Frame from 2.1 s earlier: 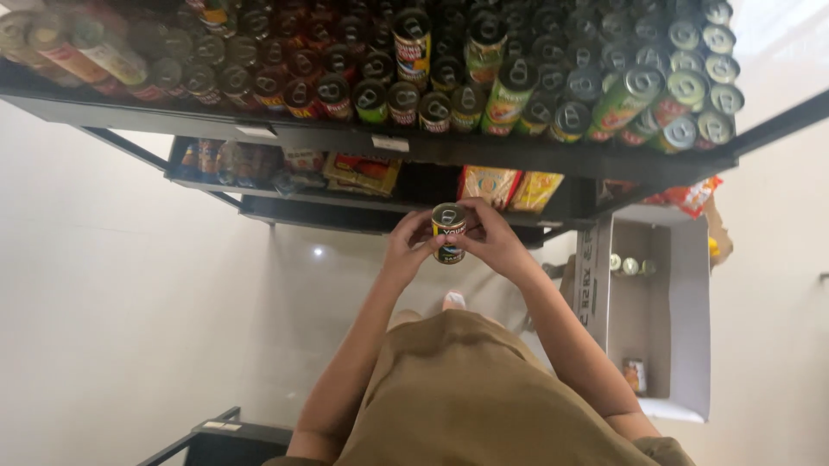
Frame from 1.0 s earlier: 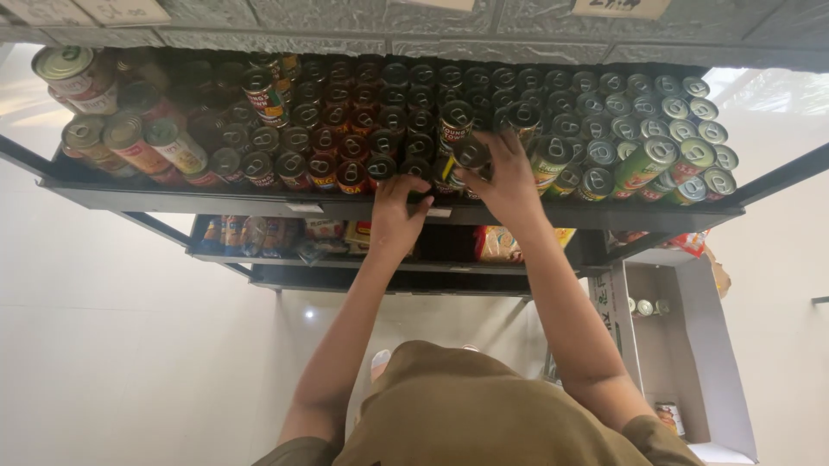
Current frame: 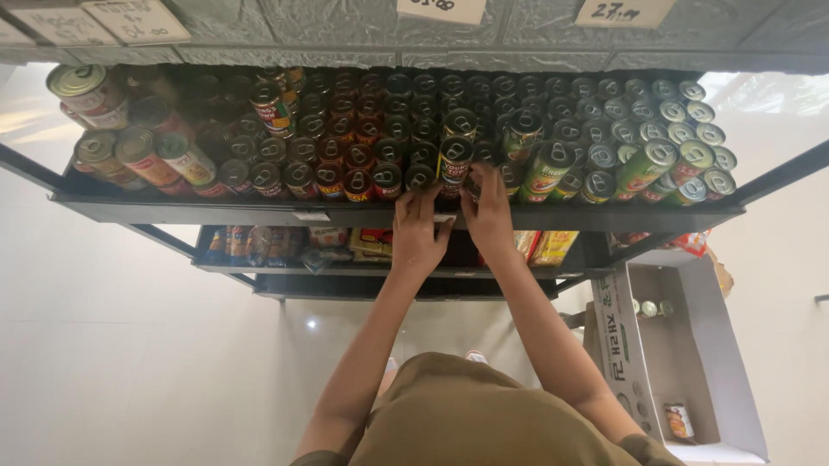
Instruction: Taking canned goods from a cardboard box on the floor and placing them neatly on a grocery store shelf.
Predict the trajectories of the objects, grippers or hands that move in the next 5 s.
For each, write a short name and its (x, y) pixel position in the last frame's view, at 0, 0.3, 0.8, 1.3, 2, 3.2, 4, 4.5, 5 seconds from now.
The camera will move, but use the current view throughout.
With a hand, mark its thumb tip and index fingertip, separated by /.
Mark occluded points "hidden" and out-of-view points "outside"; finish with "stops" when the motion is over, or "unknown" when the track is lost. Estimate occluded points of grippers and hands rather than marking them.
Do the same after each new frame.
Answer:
Young's Town sardine can: hidden hidden hidden hidden hidden outside (740, 356) (598, 280) (560, 243)
left hand: (449, 220)/(439, 188) (480, 260)/(476, 236) (598, 358)/(616, 336) (669, 396)/(682, 381) (674, 364)/(682, 358) (815, 374)/(812, 376) (767, 362)/(743, 327) (614, 298)/(584, 259) (562, 272)/(541, 235)
right hand: (463, 191)/(471, 167) (489, 253)/(493, 237) (630, 375)/(640, 358) (712, 430)/(716, 419) outside outside (744, 353)/(711, 354) (615, 279)/(618, 251) (585, 234)/(599, 220)

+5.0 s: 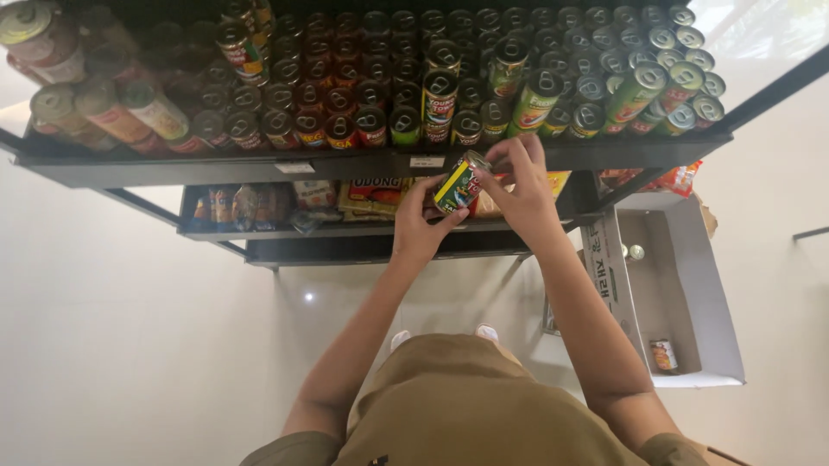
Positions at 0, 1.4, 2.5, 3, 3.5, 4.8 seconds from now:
Young's Town sardine can: (439, 98) (439, 98) (439, 98) (439, 98) (421, 64) (429, 57)
Young's Town sardine can: (443, 60) (443, 60) (429, 16) (434, 26) (427, 26) (427, 26)
Young's Town sardine can: (460, 184) (470, 148) (480, 151) (482, 148) (479, 154) (455, 108)
left hand: (467, 214)/(448, 178) (435, 137)/(410, 113) (458, 34)/(428, 18) (455, 47)/(416, 21) (442, 84)/(411, 53) (392, 98)/(400, 101)
right hand: (477, 172)/(491, 157) (485, 155)/(487, 143) (496, 152)/(503, 143) (494, 154)/(504, 143) (493, 157)/(498, 148) (472, 115)/(471, 108)

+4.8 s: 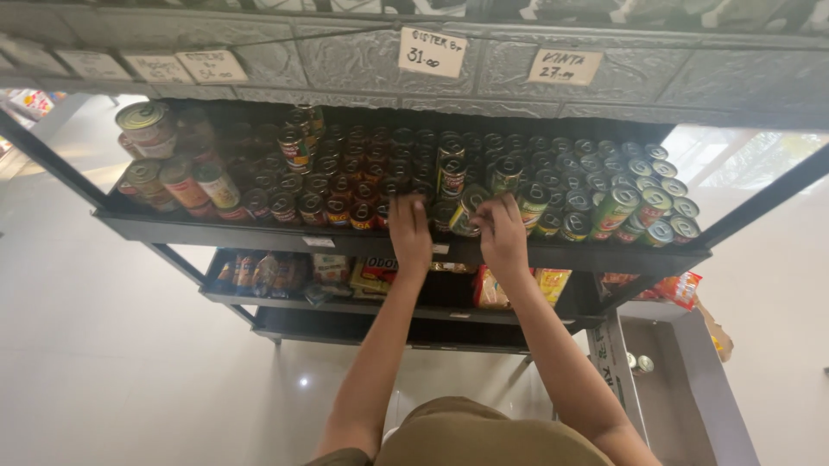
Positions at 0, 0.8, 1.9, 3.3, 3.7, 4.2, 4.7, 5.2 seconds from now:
Young's Town sardine can: (468, 211) (445, 190) hidden hidden hidden hidden hidden hidden
Young's Town sardine can: hidden hidden hidden hidden outside outside (676, 429) (721, 412)
light green Fresca can: hidden hidden hidden (713, 460) (713, 460) (713, 460) (681, 458) (794, 429)
left hand: (415, 198)/(423, 200) (449, 240)/(431, 209) (576, 441)/(592, 430) (669, 450)/(678, 452) (667, 456)/(673, 448) outside/(725, 452) (694, 441)/(665, 427) (725, 413)/(723, 415)
right hand: (482, 217)/(481, 212) (455, 193)/(446, 185) (645, 461)/(646, 446) outside outside outside outside/(664, 448) (784, 436)/(793, 433)

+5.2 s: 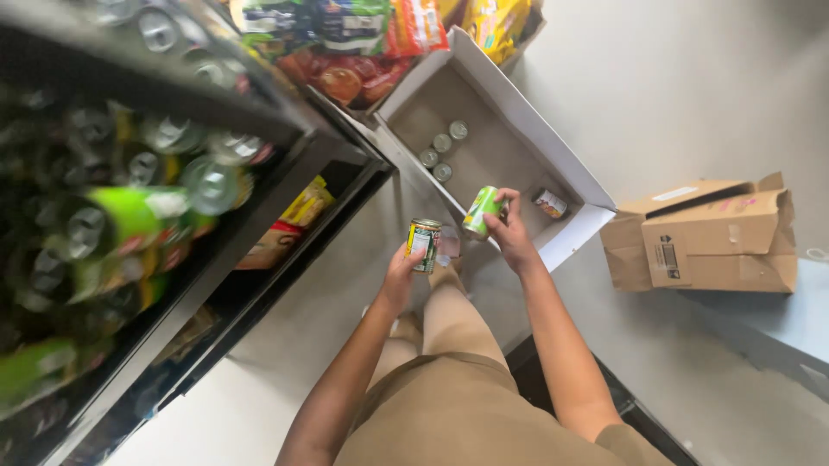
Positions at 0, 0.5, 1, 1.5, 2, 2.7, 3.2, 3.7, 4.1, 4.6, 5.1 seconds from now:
Young's Town sardine can: (422, 245) (280, 310) (148, 377) (217, 287) (242, 228) (238, 196) (211, 211) (230, 245) (231, 261) (124, 348) outside
light green Fresca can: (484, 212) (295, 322) (148, 412) (177, 314) (150, 141) (170, 101) stops
left hand: (420, 250)/(431, 240) (243, 333)/(281, 313) (74, 435)/(128, 408) (171, 337)/(193, 296) (206, 279)/(214, 237) (210, 239)/(213, 207) (221, 242)/(190, 230) (236, 267)/(192, 258) (244, 297)/(176, 281) (120, 408)/(69, 401) (28, 412)/outside
right hand: (487, 216)/(500, 198) (312, 315)/(306, 292) (173, 397)/(164, 395) (196, 321)/(176, 325) (161, 153)/(134, 152) (178, 124)/(131, 110) (153, 227)/(120, 203) (180, 303)/(150, 290) (186, 296)/(177, 291) (56, 424)/(35, 414) outside

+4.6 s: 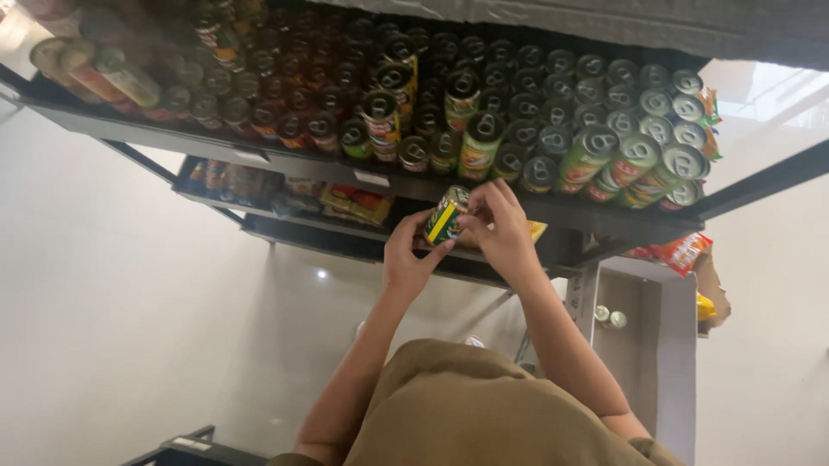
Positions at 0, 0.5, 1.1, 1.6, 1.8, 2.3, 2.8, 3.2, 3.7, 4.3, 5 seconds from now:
Young's Town sardine can: (447, 216) (411, 135) (414, 134) (413, 123) (413, 124) (481, 121) stops
orange and white labelled can: (629, 437) (629, 437) (629, 437) (629, 437) (629, 437) (629, 437) (629, 437) (629, 437) (629, 437) (593, 446) (614, 411)
dark can with colourful label: hidden hidden hidden hidden hidden hidden hidden (628, 353) (628, 353) (571, 358) (569, 360)
left hand: (452, 241)/(433, 211) (397, 192)/(396, 162) (395, 191)/(396, 158) (388, 179)/(386, 143) (391, 183)/(387, 146) (450, 270)/(458, 245) (533, 363)/(549, 343) (598, 389)/(613, 381) (611, 400)/(618, 392) (569, 378)/(565, 332) (555, 362)/(566, 342)
right hand: (461, 218)/(475, 206) (405, 139)/(406, 130) (392, 128)/(397, 118) (389, 127)/(391, 114) (391, 140)/(392, 118) (461, 271)/(469, 249) (560, 396)/(575, 382) (625, 450)/(637, 444) outside/(616, 462) (574, 448)/(588, 454) (596, 407)/(600, 411)

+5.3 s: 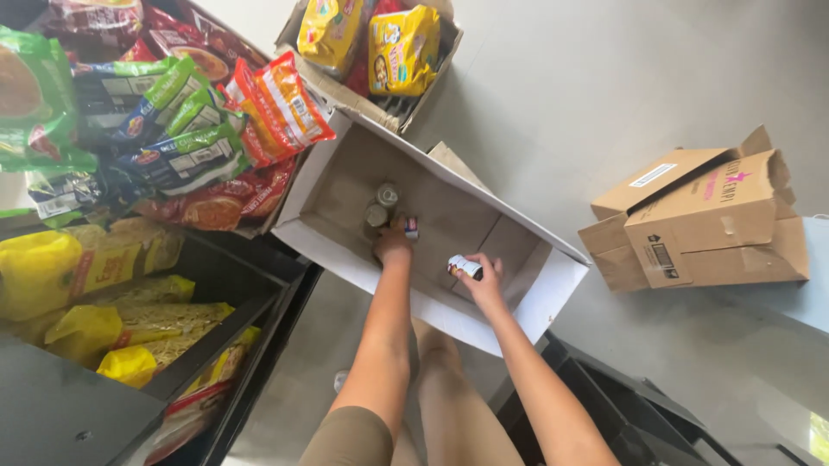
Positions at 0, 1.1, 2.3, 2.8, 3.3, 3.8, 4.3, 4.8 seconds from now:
orange and white labelled can: (465, 268) (306, 452) outside outside outside outside outside outside
dark can with colourful label: (408, 228) (303, 410) outside outside outside outside outside outside
can with white barcode label: hidden (325, 455) outside outside outside outside outside outside
left hand: (414, 242)/(400, 215) (319, 435)/(276, 414) outside outside outside outside outside outside
right hand: (457, 271)/(468, 258) (291, 457)/(306, 433) outside outside outside outside outside outside

